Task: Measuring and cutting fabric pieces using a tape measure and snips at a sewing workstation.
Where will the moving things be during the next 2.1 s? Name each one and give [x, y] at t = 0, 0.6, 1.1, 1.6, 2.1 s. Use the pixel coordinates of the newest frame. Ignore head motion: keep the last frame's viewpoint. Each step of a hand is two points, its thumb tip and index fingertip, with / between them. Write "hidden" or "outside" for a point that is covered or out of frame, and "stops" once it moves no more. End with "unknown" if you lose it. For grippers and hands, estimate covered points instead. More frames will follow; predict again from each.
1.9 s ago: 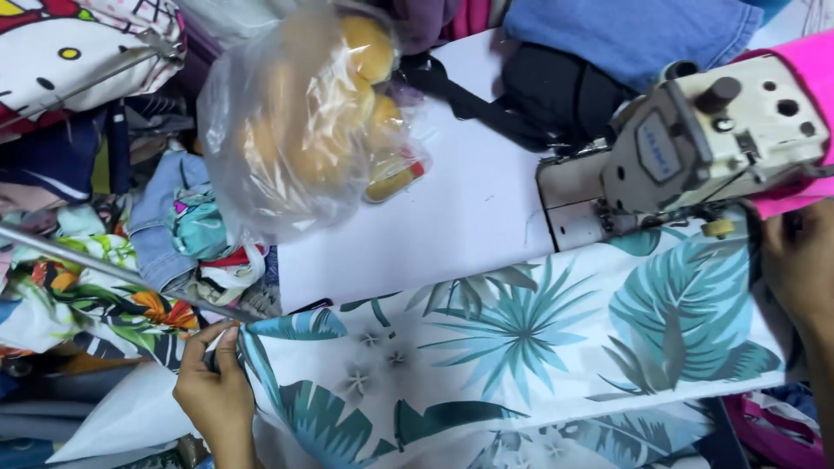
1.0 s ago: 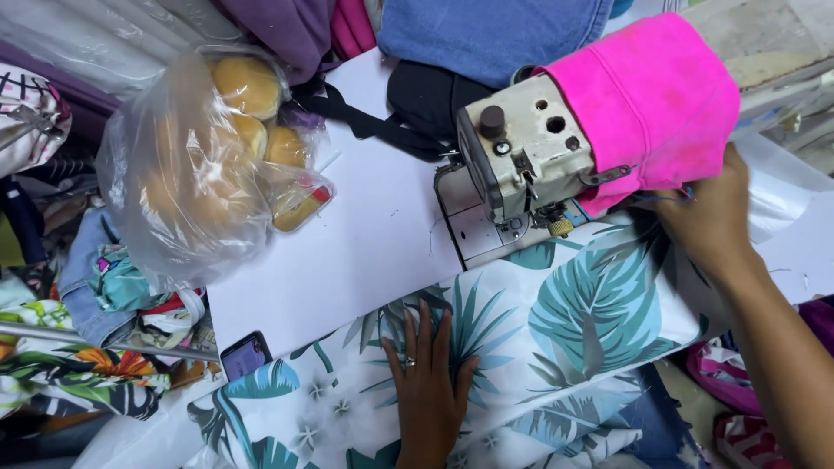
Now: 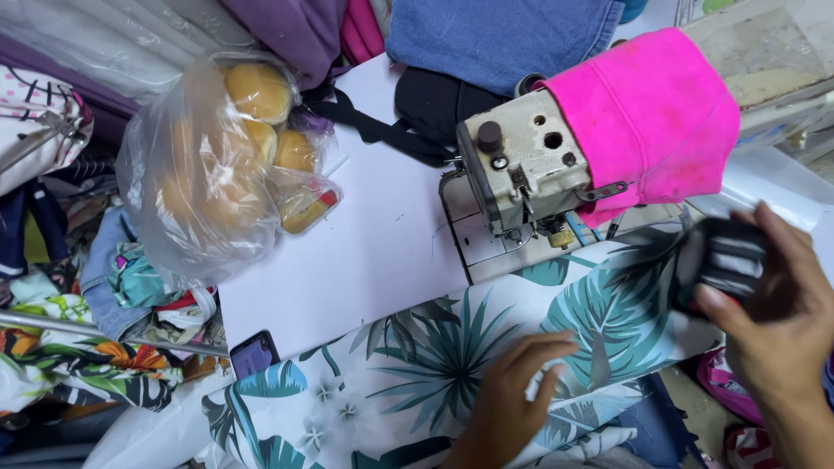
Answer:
black and red tape measure with yellow blade: [725, 264] [740, 467] outside outside outside
left hand: [560, 368]/[579, 346] outside/[703, 416] outside/[698, 431] [703, 245]/[679, 231] [674, 235]/[666, 211]
right hand: [701, 292]/[761, 213] outside/[701, 397] outside/[693, 467] outside outside

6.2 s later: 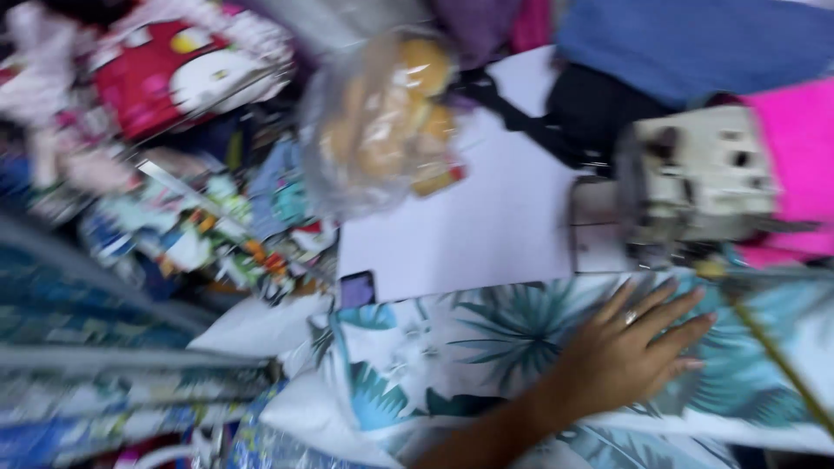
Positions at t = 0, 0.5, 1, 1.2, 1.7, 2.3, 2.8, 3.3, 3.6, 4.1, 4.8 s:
white fabric with teal leaf print: [547, 352] [549, 340] [552, 343] [586, 351] [620, 356] [606, 350] [584, 336] [598, 344] [601, 343] [604, 342] [612, 345]
left hand: [702, 363]/[711, 320] [497, 351]/[463, 302] [493, 337]/[464, 290] [571, 358]/[572, 311] [623, 375]/[623, 314] [608, 381]/[623, 305] [813, 385]/outside [822, 390]/[827, 321] [827, 391]/outside [821, 392]/outside [826, 394]/outside

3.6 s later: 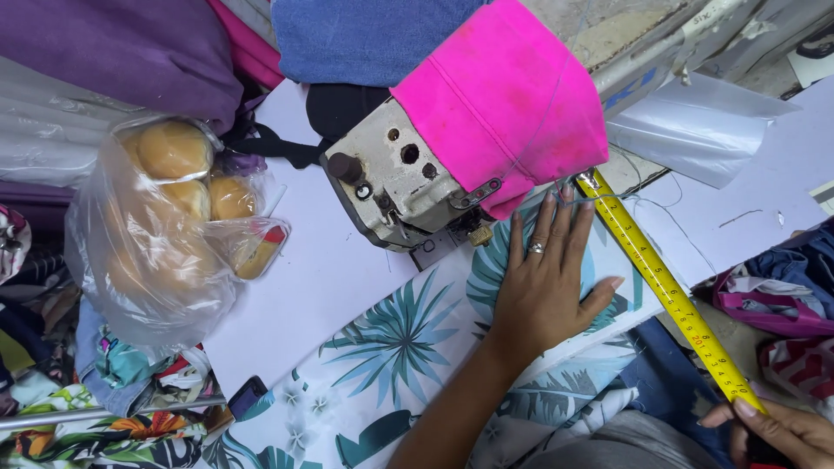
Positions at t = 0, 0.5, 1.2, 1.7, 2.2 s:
black and red tape measure with yellow blade: [769, 449] [769, 463] [759, 466] stops
right hand: [742, 403]/[703, 421] [735, 396]/[699, 426] [727, 397]/[687, 426] stops

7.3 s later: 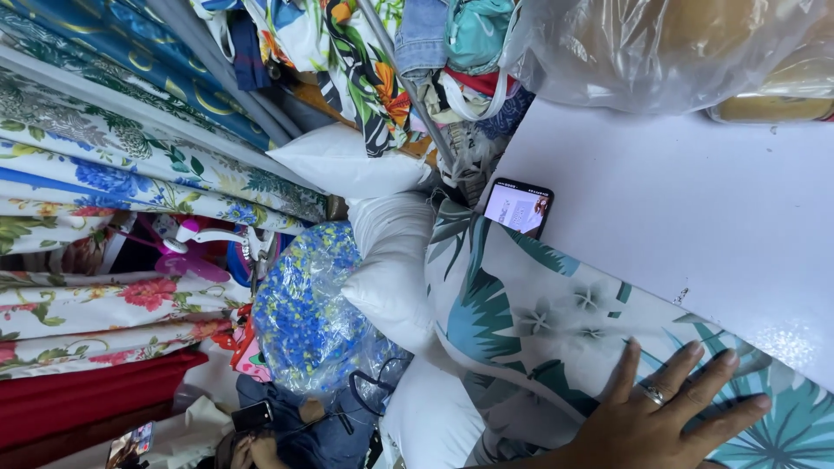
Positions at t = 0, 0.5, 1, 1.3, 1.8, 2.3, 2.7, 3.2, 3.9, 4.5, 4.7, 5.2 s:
white fabric with teal leaf print: [769, 436] [815, 448] outside outside outside outside outside outside outside outside outside outside
left hand: outside/[762, 396] outside/[781, 386] [760, 459]/[792, 383] [727, 443]/[758, 372] outside outside outside outside outside outside outside outside

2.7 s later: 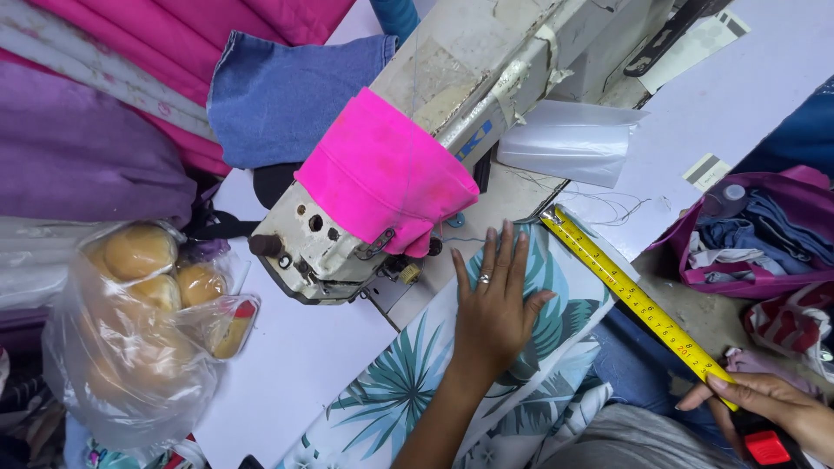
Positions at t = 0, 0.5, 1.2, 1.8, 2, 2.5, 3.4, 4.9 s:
white fabric with teal leaf print: [437, 378] [428, 368] [463, 363] [465, 346] [466, 345] [472, 335] [472, 324] [487, 342]
black and red tape measure with yellow blade: [764, 443] [766, 432] [764, 413] [756, 401] [718, 374] [653, 359] [668, 364] [718, 379]
left hand: [553, 292]/[525, 237] [535, 256]/[518, 215] [507, 218]/[502, 210] [506, 226]/[504, 207] [524, 238]/[503, 203] [508, 224]/[511, 196] [518, 203]/[511, 203] [531, 235]/[519, 194]
right hand: [712, 377]/[674, 408] [716, 365]/[679, 400] [720, 351]/[682, 388] [718, 340]/[672, 353] [708, 307]/[670, 289] [637, 301]/[612, 295] [651, 309]/[632, 301] [664, 324]/[662, 361]

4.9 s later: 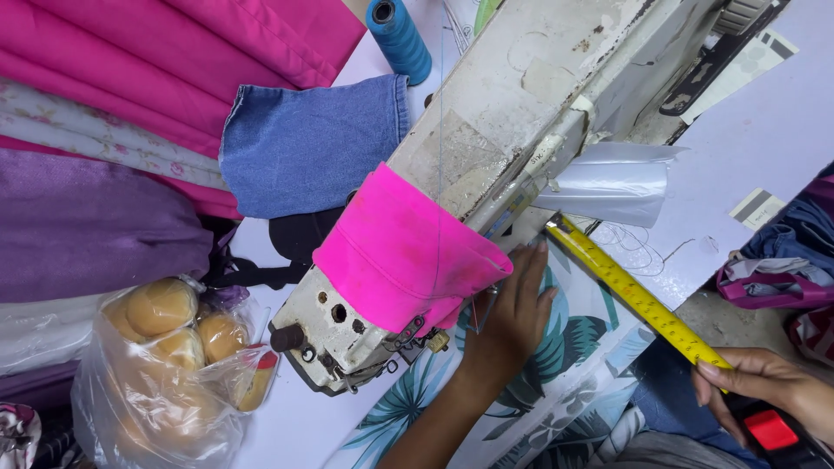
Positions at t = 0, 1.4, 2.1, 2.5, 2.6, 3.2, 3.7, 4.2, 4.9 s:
white fabric with teal leaf print: [515, 406] [513, 366] [518, 376] [519, 380] stops
black and red tape measure with yellow blade: [768, 429] [733, 413] [767, 425] [776, 446] [775, 446] [780, 439] [748, 443] stops
left hand: [555, 286]/[540, 249] [527, 277]/[514, 235] [523, 266]/[548, 255] [545, 276]/[542, 251] [539, 275]/[534, 246] [534, 280]/[525, 252] [537, 278]/[527, 249] [535, 278]/[525, 246] [539, 274]/[526, 241]
right hand: [702, 365]/[703, 405] [699, 348]/[685, 379] [729, 366]/[716, 402] [716, 389]/[711, 432] [715, 389]/[711, 432] [734, 377]/[718, 412] [699, 384]/[690, 419] stops

